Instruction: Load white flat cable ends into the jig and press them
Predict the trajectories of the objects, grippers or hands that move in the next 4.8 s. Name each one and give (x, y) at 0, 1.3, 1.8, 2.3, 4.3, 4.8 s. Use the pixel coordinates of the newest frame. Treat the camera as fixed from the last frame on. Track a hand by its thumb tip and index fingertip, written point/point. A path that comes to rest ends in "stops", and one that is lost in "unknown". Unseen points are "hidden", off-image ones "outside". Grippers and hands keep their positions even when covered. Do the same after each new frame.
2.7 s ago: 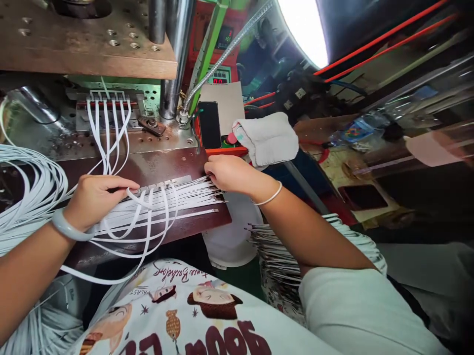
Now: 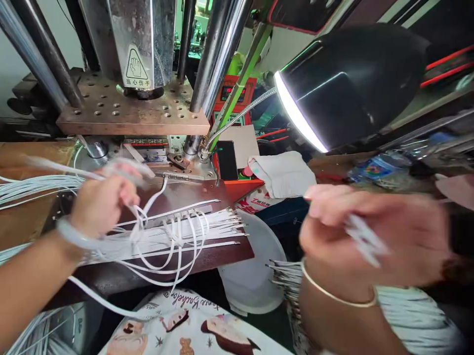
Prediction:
slotted metal jig bar: (180, 214) (163, 197) hidden hidden hidden hidden
bunch of white flat cables: (172, 256) (165, 240) (139, 185) (143, 191) stops
bunch of white flat cables: (127, 195) (76, 190) hidden hidden hidden hidden
left hand: (148, 175)/(147, 185) (107, 170)/(87, 174) unknown
right hand: (258, 208)/(242, 203) (190, 196)/(187, 195) (170, 138)/(164, 136) (166, 147)/(157, 142) (217, 250)/(208, 244) (215, 251)/(208, 246)

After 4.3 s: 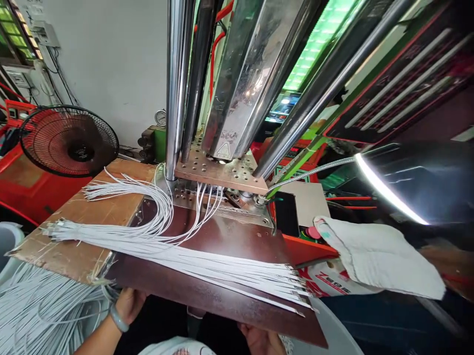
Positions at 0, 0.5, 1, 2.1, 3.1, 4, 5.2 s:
slotted metal jig bar: (229, 205) (229, 205) (229, 205) (229, 205) (229, 205) hidden (231, 251)
bunch of white flat cables: hidden hidden hidden (236, 247) (258, 251) (216, 254) (216, 272)
left hand: (142, 273)/(142, 262) (138, 268)/(137, 259) (167, 339)/(190, 339) (241, 259)/(214, 253) (252, 263)/(231, 254) (265, 246)/(260, 250) (227, 230)/(231, 236)
right hand: (267, 313)/(253, 301) (266, 311)/(253, 303) (259, 275)/(252, 280) (319, 268)/(311, 266) (300, 254)/(282, 239) (240, 235)/(236, 225) (247, 243)/(240, 245)

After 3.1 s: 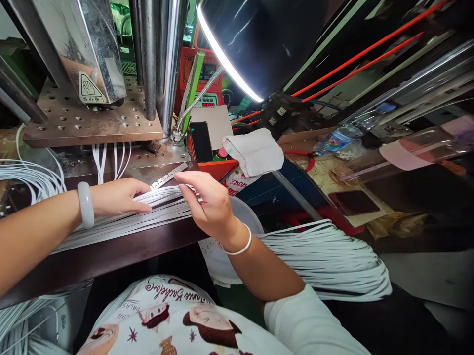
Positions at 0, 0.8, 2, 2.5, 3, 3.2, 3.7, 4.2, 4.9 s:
slotted metal jig bar: (166, 178) hidden (149, 204) (152, 201) (149, 204) (143, 205) (140, 205) (147, 203) (149, 204)
bunch of white flat cables: (157, 197) (122, 220) (134, 234) (140, 245) (143, 253) (141, 256) (133, 260) (132, 257) (138, 257)
left hand: (157, 210)/(143, 209) (149, 193)/(157, 196) (130, 189)/(141, 191) (135, 198)/(145, 202) (132, 205)/(141, 203) (120, 203)/(134, 202) (128, 200)/(134, 205) stops
right hand: (183, 185)/(170, 177) (155, 185)/(150, 177) (158, 191)/(153, 196) (161, 193)/(155, 195) (153, 201)/(154, 206) (153, 199)/(152, 205) (154, 203)/(151, 210) (167, 191)/(156, 192) (165, 198)/(159, 204)

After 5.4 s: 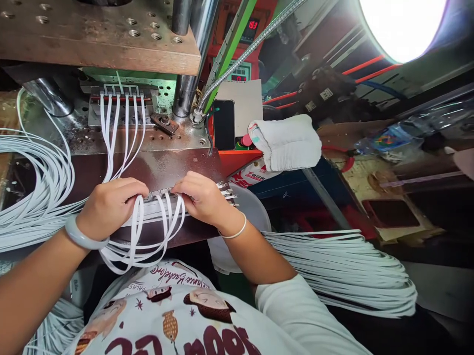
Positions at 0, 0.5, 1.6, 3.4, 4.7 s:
slotted metal jig bar: (159, 194) (167, 190) (159, 193) (145, 191) (143, 185)
bunch of white flat cables: (119, 143) (119, 143) (119, 143) (102, 155) hidden
bunch of white flat cables: (142, 247) (145, 247) (142, 254) (126, 253) (140, 237)
left hand: (140, 192)/(147, 197) (149, 204)/(154, 206) (131, 193)/(139, 197) (93, 147)/(115, 176) unknown
right hand: (180, 191)/(171, 198) (188, 183)/(181, 190) (182, 191)/(180, 197) (374, 135)/(289, 156) (174, 181)/(175, 179)

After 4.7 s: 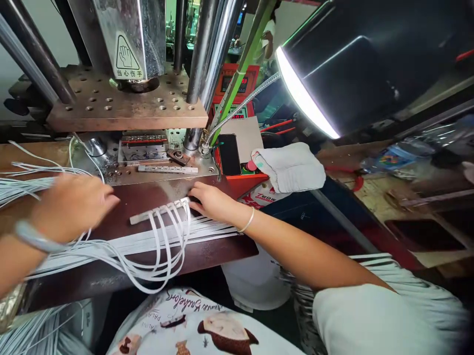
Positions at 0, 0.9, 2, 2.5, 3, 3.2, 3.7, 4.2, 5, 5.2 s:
slotted metal jig bar: (168, 170) (168, 170) (168, 170) (168, 170) (168, 170) (174, 170) (190, 186) stops
slotted metal jig bar: (161, 210) (146, 145) (144, 137) hidden hidden hidden hidden hidden hidden hidden
bunch of white flat cables: (159, 261) (144, 192) stops
bunch of white flat cables: hidden hidden hidden hidden hidden hidden (172, 227) (190, 212) (168, 220) (168, 218)
right hand: (191, 206)/(191, 204) (160, 153)/(152, 147) (218, 255)/(210, 253) (218, 249)/(204, 242) (201, 268)/(200, 269) (199, 176)/(195, 171) (232, 193)/(228, 180) (239, 203)/(232, 205) (201, 204)/(196, 202) (202, 195)/(190, 192)

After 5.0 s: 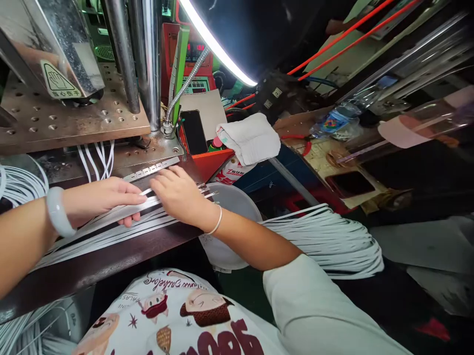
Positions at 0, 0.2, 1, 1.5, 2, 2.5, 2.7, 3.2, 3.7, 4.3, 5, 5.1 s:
slotted metal jig bar: (151, 170) (151, 170) (151, 170) (151, 170) (143, 207) (143, 207) (143, 208) (144, 204) (148, 202) (150, 202) (144, 204) (144, 205)
bunch of white flat cables: (126, 210) (127, 209) (98, 193) (103, 201) (124, 243) (131, 250) (126, 253) (136, 249) (135, 248) (138, 253) (132, 255) (133, 255)
left hand: (148, 197)/(138, 207) (121, 179)/(129, 168) (122, 159)/(124, 160) (125, 168)/(125, 170) (128, 200)/(137, 204) (127, 202)/(137, 205) (130, 205)/(136, 207) (130, 204)/(138, 206) (130, 203)/(139, 204) (136, 214)/(146, 214) (124, 206)/(132, 207) (124, 208)/(132, 209)
right hand: (162, 189)/(159, 188) (161, 179)/(150, 178) (132, 178)/(126, 163) (139, 176)/(139, 179) (153, 201)/(150, 206) (157, 203)/(149, 210) (163, 201)/(154, 207) (192, 182)/(189, 186) (180, 189)/(168, 185) (179, 188)/(168, 187) (161, 196)/(155, 199) (160, 197)/(155, 199)

